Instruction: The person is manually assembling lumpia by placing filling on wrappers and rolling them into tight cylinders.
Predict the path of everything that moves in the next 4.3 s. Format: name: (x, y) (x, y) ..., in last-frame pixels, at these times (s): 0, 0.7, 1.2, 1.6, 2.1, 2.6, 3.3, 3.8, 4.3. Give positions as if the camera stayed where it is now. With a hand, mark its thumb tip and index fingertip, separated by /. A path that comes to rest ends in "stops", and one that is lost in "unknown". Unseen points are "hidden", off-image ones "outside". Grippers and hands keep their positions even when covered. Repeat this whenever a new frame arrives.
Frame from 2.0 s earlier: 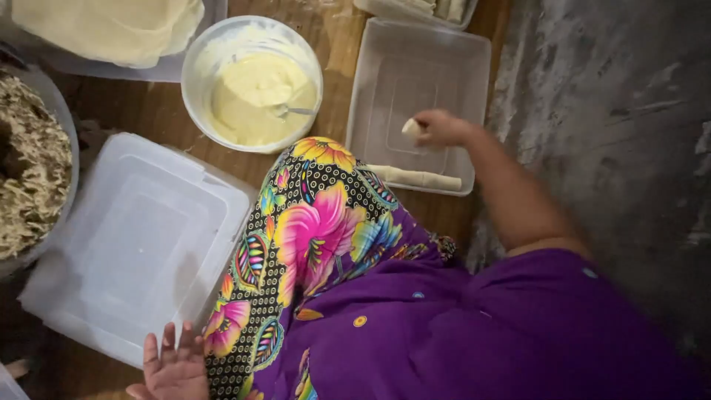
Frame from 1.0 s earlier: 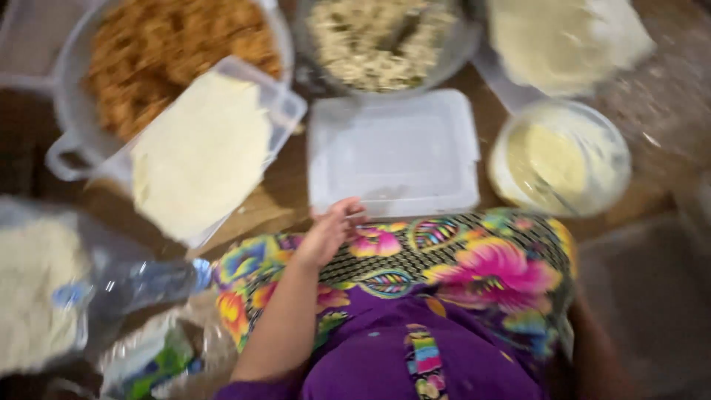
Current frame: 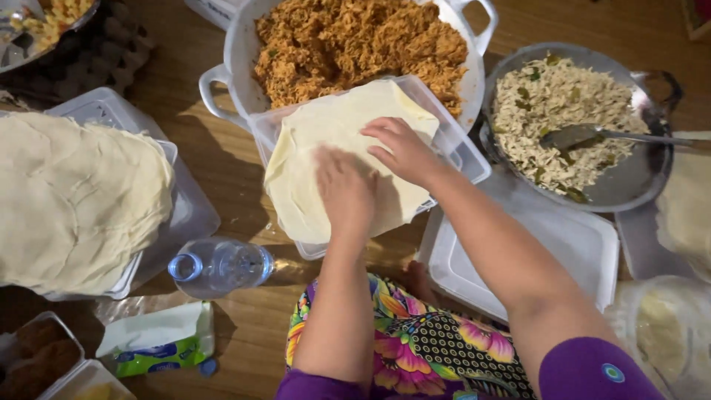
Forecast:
small round lumpia wrapper: hidden (376, 184) (378, 188) (380, 184) (381, 180) (384, 180) (387, 176) (399, 180) (396, 183)
left hand: (379, 176)/(338, 153) (408, 208)/(357, 184) (398, 197)/(356, 185) (400, 198)/(370, 191) (402, 199)/(366, 187) (399, 197)/(363, 184) (408, 189)/(373, 176) (407, 186)/(371, 174) (368, 189)/(357, 165)
right hand: (369, 150)/(362, 134) (345, 167)/(354, 165) (349, 164)/(348, 168) (343, 158)/(351, 144) (345, 147)/(354, 144) (349, 155)/(353, 149) (377, 123)/(379, 127) (376, 151)/(360, 140) (404, 161)/(397, 157)

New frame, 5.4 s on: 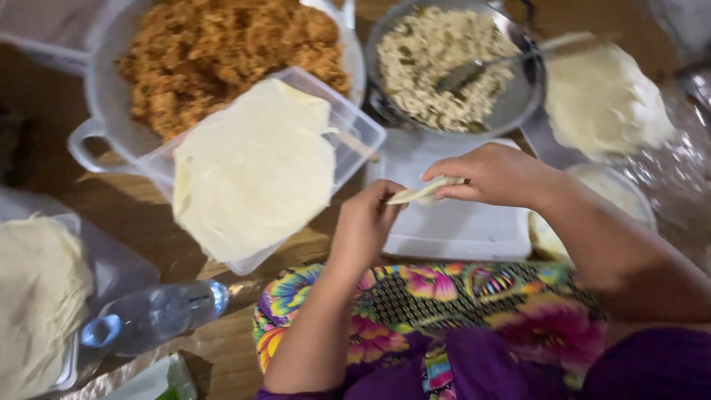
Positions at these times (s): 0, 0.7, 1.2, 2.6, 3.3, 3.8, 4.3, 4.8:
small round lumpia wrapper: (425, 192) (493, 201) (467, 192) (454, 173) (460, 181) (455, 189) (457, 192) (459, 198)
pinch of shredded chicken filling: hidden hidden hidden hidden (491, 88) (447, 189) (451, 193) (459, 199)
left hand: (401, 203)/(405, 195) (478, 177)/(469, 187) (453, 231)/(452, 227) (428, 170)/(430, 162) (430, 176)/(429, 168) (439, 197)/(431, 196) (439, 195)/(436, 196) (435, 214)/(425, 209)
right hand: (441, 195)/(429, 179) (526, 184)/(518, 187) (486, 236)/(485, 231) (460, 114)/(454, 104) (486, 93)/(490, 86) (450, 193)/(447, 184) (461, 190)/(464, 182) (480, 169)/(473, 145)

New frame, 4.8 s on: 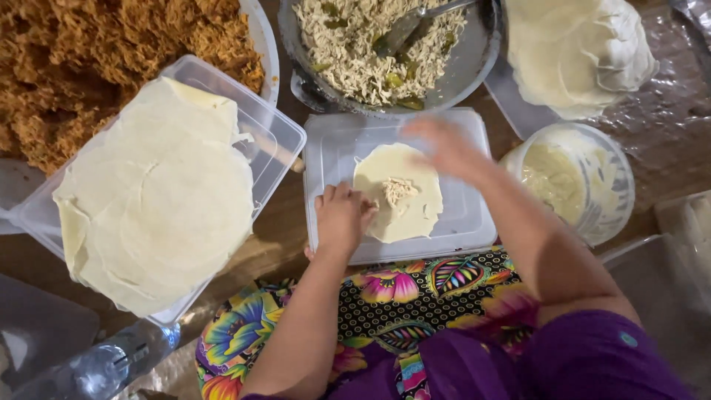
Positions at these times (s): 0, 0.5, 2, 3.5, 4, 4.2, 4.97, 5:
pinch of shredded chicken filling: (399, 192) (397, 191) (417, 187) (392, 183) stops
small metal spoon: (565, 211) (565, 211) (565, 211) (565, 211) (555, 210) (551, 210) stops
left hand: (373, 213)/(363, 208) (371, 209)/(372, 187) (386, 194)/(385, 182) (356, 206)/(357, 196) (350, 202)/(351, 193) stops
right hand: (415, 157)/(404, 130) (398, 207)/(391, 179) (452, 78)/(444, 84) (435, 192)/(426, 186) (577, 174)/(578, 177) (568, 215)/(573, 215) (572, 214)/(566, 215) (573, 217)/(565, 214)

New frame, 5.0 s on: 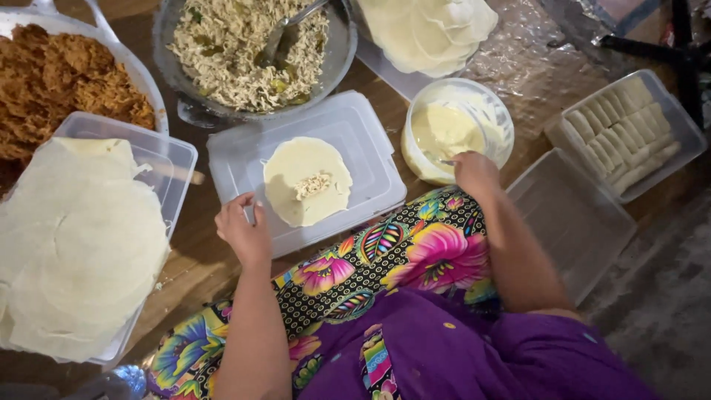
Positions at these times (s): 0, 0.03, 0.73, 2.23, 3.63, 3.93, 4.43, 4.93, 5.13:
small round lumpia wrapper: (307, 181) (307, 181) (307, 181) (301, 175) (311, 167) (312, 165) (303, 165) (298, 172) (295, 172)
small metal spoon: (449, 162) (449, 161) (325, 184) (460, 166) stops
left hand: (257, 205)/(252, 197) (257, 205)/(252, 197) (254, 208)/(248, 201) (281, 197)/(277, 194) (292, 200)/(289, 197) (313, 196)/(311, 187) (328, 203)/(313, 178) (268, 182)/(267, 181) (274, 186)/(274, 185)
right hand: (459, 162)/(457, 164) (460, 164)/(457, 164) (348, 188)/(345, 185) (305, 200)/(300, 196) (317, 198)/(304, 176) (351, 161)/(356, 158) (337, 159)/(337, 156) (309, 178)/(307, 174) (304, 180)/(301, 176)

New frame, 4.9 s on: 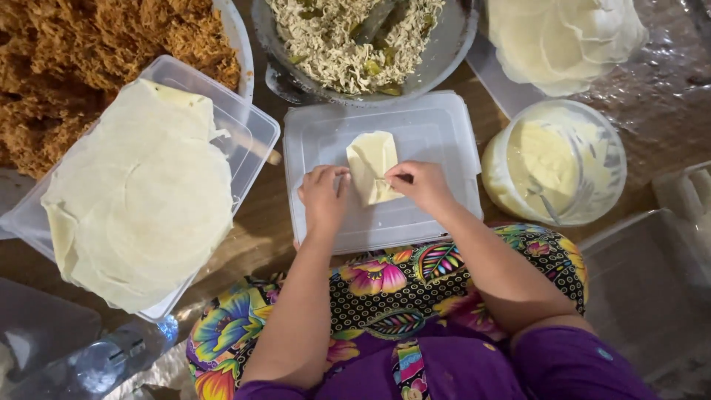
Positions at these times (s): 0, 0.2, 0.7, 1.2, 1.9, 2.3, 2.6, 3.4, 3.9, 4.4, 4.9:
small round lumpia wrapper: (374, 169) (372, 168) (372, 165) (371, 160) (366, 148) (366, 144) (369, 145) (373, 128) (416, 187) (494, 291) (636, 317)
left hand: (349, 177)/(348, 175) (354, 183)/(354, 180) (372, 202)/(370, 191) (367, 177)/(354, 166) (359, 156)/(359, 148) (358, 165)/(359, 148) (354, 167)/(351, 145) (363, 146)/(358, 127) (361, 181)/(418, 161) (449, 281)/(518, 274) (378, 276)/(405, 266)
right hand: (392, 182)/(390, 177) (386, 184)/(383, 179) (385, 197)/(386, 183) (388, 173)/(385, 167) (382, 155)/(374, 148) (380, 161)/(374, 147) (389, 154)/(379, 135) (380, 129)/(377, 105) (409, 238)/(432, 167) (493, 303)/(499, 288) (638, 338)/(638, 326)

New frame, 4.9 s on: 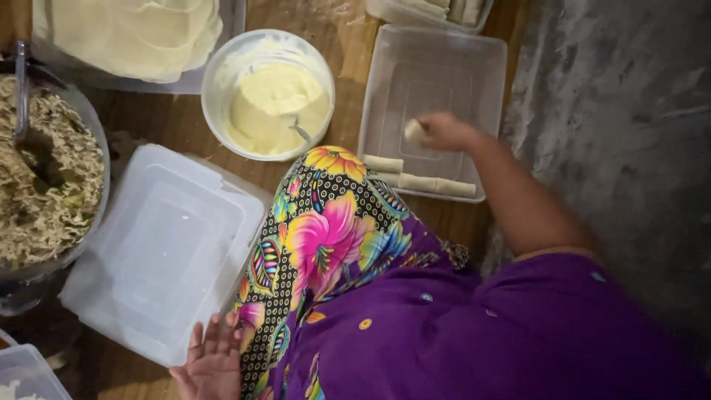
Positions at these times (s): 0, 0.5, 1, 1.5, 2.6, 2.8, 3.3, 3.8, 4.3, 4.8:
small round lumpia wrapper: (414, 131) (416, 164) hidden hidden hidden hidden hidden hidden hidden hidden
left hand: (172, 369)/(201, 326) (172, 364)/(197, 328) outside outside outside outside outside outside outside outside
right hand: (429, 143)/(423, 135) (413, 171)/(413, 159) (358, 129)/(363, 122) outside outside outside outside outside outside outside

